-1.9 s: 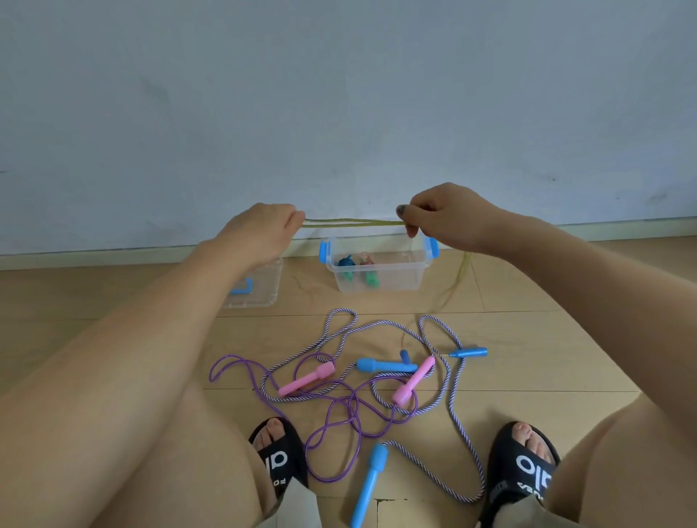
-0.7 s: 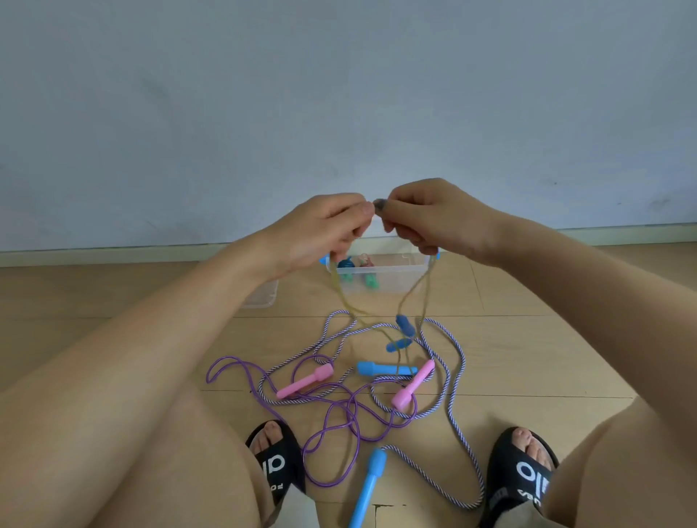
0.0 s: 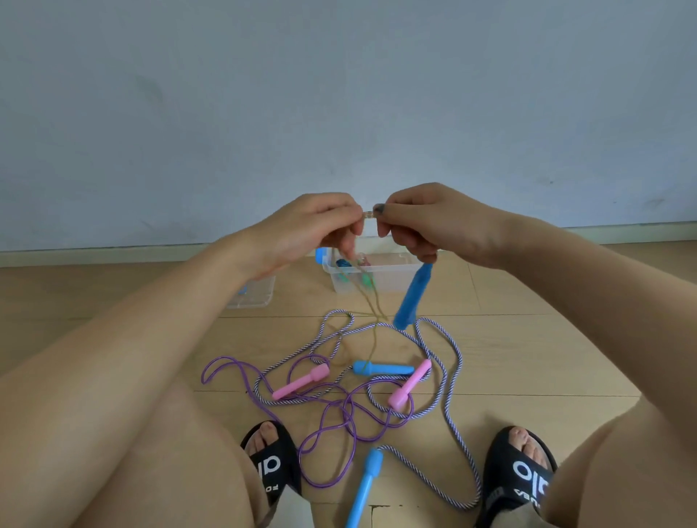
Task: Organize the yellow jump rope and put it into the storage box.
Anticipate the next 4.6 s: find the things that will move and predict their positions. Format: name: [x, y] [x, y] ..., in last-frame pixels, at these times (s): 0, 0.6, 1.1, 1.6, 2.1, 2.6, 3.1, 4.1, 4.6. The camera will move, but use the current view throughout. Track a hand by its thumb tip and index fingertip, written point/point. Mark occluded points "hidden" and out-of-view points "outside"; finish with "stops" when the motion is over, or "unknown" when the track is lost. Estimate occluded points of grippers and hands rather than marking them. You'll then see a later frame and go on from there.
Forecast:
yellow jump rope with blue handles: [415, 290] [434, 249] [443, 250] [457, 262] [392, 255] [393, 252] [384, 229] [368, 220] [348, 209]
left hand: [355, 214]/[361, 237] [311, 213]/[310, 232] [322, 235]/[319, 240] [274, 244]/[269, 246] [393, 219]/[390, 262] [412, 253]/[412, 265] [372, 235]/[367, 224] [363, 228]/[351, 229] [346, 221]/[328, 231]
right hand: [375, 212]/[383, 236] [397, 230]/[404, 258] [401, 232]/[406, 255] [409, 248]/[419, 268] [387, 212]/[379, 218] [402, 221]/[389, 221] [407, 211]/[397, 220] [402, 196]/[405, 223] [397, 256]/[386, 253]

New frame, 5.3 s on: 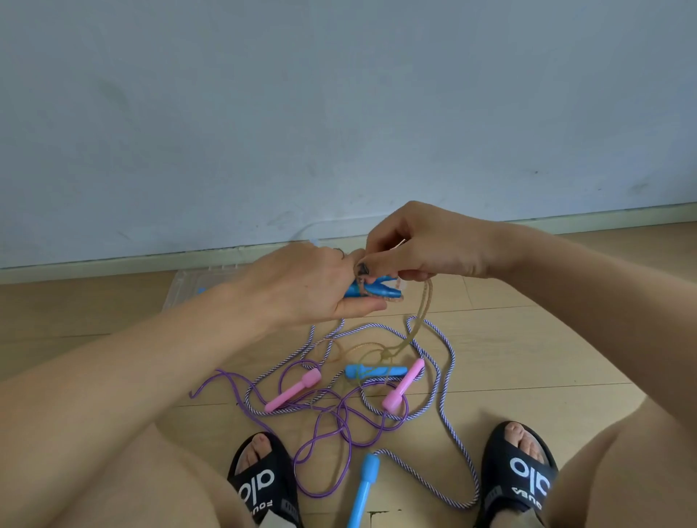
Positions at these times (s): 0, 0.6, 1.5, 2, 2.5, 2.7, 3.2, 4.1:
yellow jump rope with blue handles: [365, 290] [349, 231] [340, 246] [364, 273] [365, 260] [365, 263] [329, 223] [393, 274]
left hand: [385, 297]/[366, 263] [366, 241]/[340, 256] [352, 256]/[333, 239] [376, 288]/[367, 248] [368, 281]/[346, 242] [335, 273]/[342, 252] [306, 229]/[300, 227] [364, 281]/[359, 271]
right hand: [366, 270]/[382, 284] [351, 240]/[373, 263] [358, 250]/[372, 286] [349, 215]/[392, 249] [343, 212]/[364, 259] [347, 218]/[387, 258] [352, 292]/[361, 325] [348, 211]/[408, 216]

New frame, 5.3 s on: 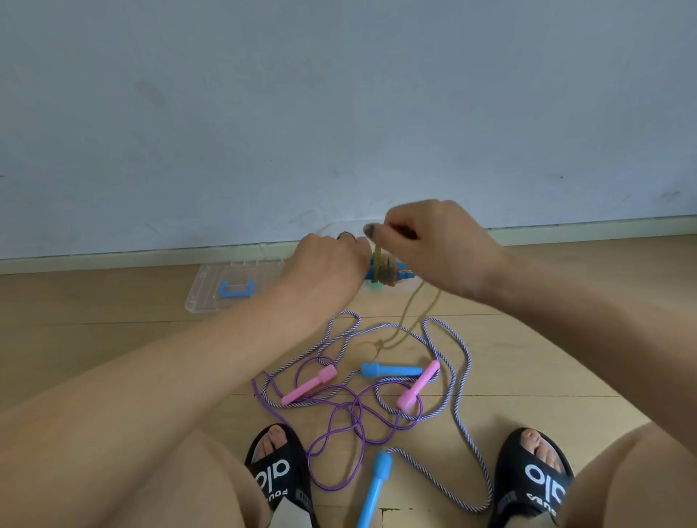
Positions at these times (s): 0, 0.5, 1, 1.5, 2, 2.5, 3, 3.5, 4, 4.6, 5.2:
yellow jump rope with blue handles: [383, 270] [410, 271] [390, 251] [373, 277] [382, 267] [400, 280] [371, 244] [338, 259] [402, 285] [342, 250] [380, 265]
left hand: [321, 294]/[333, 273] [354, 287]/[358, 256] [356, 251]/[355, 228] [329, 267]/[349, 250] [348, 257]/[351, 231] [354, 263]/[366, 245] [345, 250]/[339, 227] [310, 259]/[326, 247] [391, 283]/[383, 264] [328, 261]/[326, 257] [376, 279]/[384, 279]
right hand: [372, 222]/[418, 246] [365, 222]/[404, 255] [391, 275]/[398, 285] [347, 300]/[374, 328] [374, 219]/[419, 235] [382, 213]/[428, 231] [372, 255]/[385, 288] [361, 258]/[409, 282] [371, 220]/[420, 235] [361, 246]/[403, 278] [371, 230]/[413, 252]

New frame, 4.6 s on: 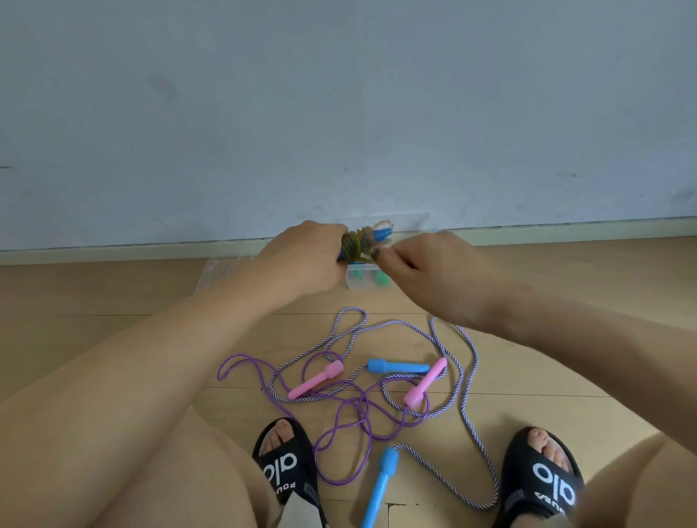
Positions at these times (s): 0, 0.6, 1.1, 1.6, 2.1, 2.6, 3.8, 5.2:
yellow jump rope with blue handles: [357, 245] [396, 261] [352, 250] [401, 273] [369, 237] [391, 265] [399, 251] [400, 246]
left hand: [342, 257]/[340, 253] [392, 275]/[400, 275] [333, 258]/[334, 255] [386, 277]/[390, 264] [361, 259]/[355, 265] [374, 267]/[362, 262] [422, 265]/[406, 228] [417, 251]/[410, 231]
right hand: [378, 242]/[420, 274] [387, 225]/[430, 249] [369, 258]/[408, 291] [389, 226]/[432, 244] [397, 247]/[412, 284] [378, 228]/[426, 243] [399, 223]/[409, 231] [440, 244]/[424, 231]

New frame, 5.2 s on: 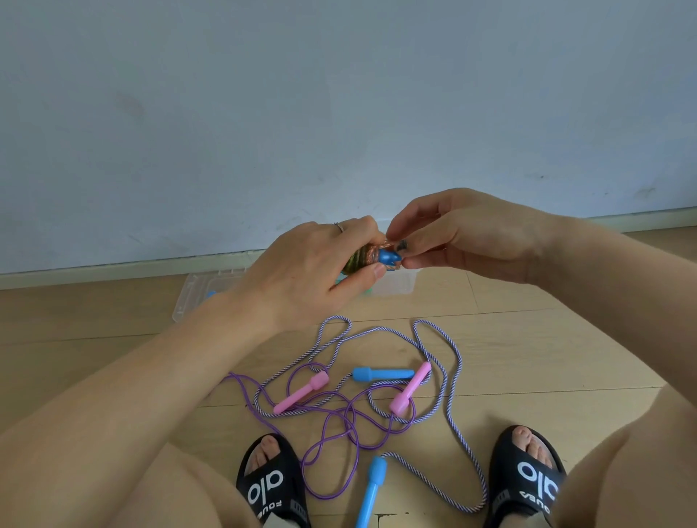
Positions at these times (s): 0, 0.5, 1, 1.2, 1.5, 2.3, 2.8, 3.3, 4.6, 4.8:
yellow jump rope with blue handles: [365, 257] [364, 260] [367, 269] [365, 262] [364, 260] [363, 252] [361, 250] [361, 259] [357, 251] [359, 244]
left hand: [380, 262]/[374, 242] [379, 268]/[373, 247] [381, 276]/[375, 257] [378, 267]/[373, 248] [376, 267]/[366, 249] [374, 257]/[364, 240] [370, 255]/[361, 238] [371, 265]/[364, 248] [363, 250]/[358, 250] [361, 239]/[355, 242]
right hand: [404, 253]/[388, 241] [399, 249]/[380, 242] [408, 266]/[384, 255] [398, 255]/[387, 242] [400, 254]/[393, 246] [399, 249]/[391, 241] [398, 245]/[388, 240] [400, 255]/[379, 244] [381, 235]/[378, 239] [375, 226]/[373, 231]

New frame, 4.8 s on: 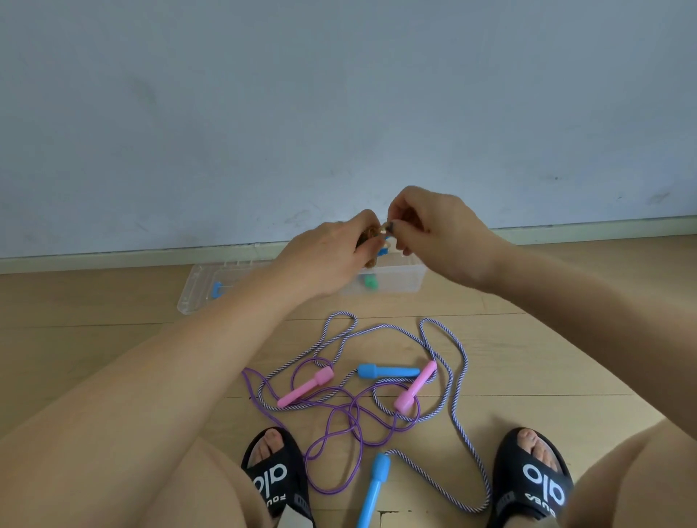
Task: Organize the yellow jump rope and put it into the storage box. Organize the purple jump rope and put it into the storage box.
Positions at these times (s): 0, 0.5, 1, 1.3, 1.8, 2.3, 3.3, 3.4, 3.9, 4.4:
yellow jump rope with blue handles: [371, 240] [381, 236] [399, 238] [390, 260] [384, 273] stops
purple jump rope with pink handles: [346, 408] [346, 408] [346, 408] [346, 408] [346, 408] [346, 408] [360, 299] [361, 277] [357, 256] [355, 245]
left hand: [380, 234]/[373, 237] [373, 210]/[390, 223] [361, 266]/[358, 261] [363, 266]/[359, 266] [353, 273]/[357, 266] [331, 366]/[325, 362] [397, 271]/[390, 291] [389, 271]/[373, 283] [344, 296]/[352, 270] [332, 270]/[332, 254]
right hand: [396, 221]/[393, 226] [376, 226]/[372, 230] [389, 239]/[394, 238] [390, 252]/[393, 251] [393, 250]/[390, 242] [403, 374]/[387, 360] [374, 293]/[368, 293] [376, 291]/[368, 282] [403, 310]/[382, 236] [397, 260]/[410, 255]

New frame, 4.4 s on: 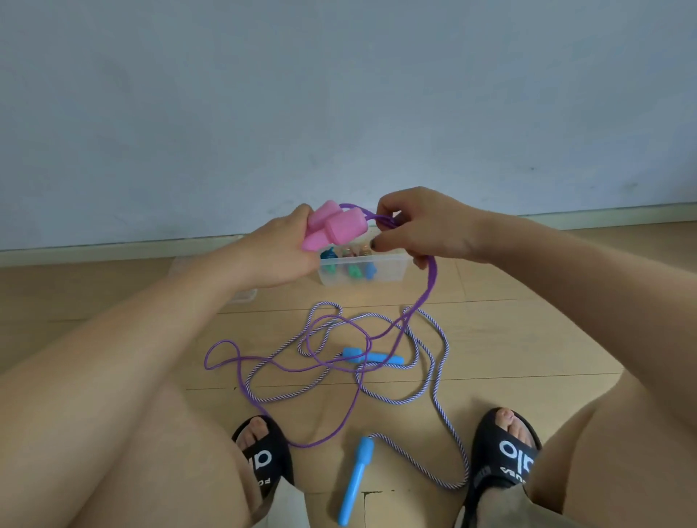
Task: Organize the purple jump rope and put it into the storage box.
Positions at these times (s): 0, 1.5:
purple jump rope with pink handles: [333, 229] [353, 223]
left hand: [311, 254]/[311, 238] [343, 235]/[327, 218]
right hand: [373, 243]/[387, 237] [372, 194]/[371, 216]

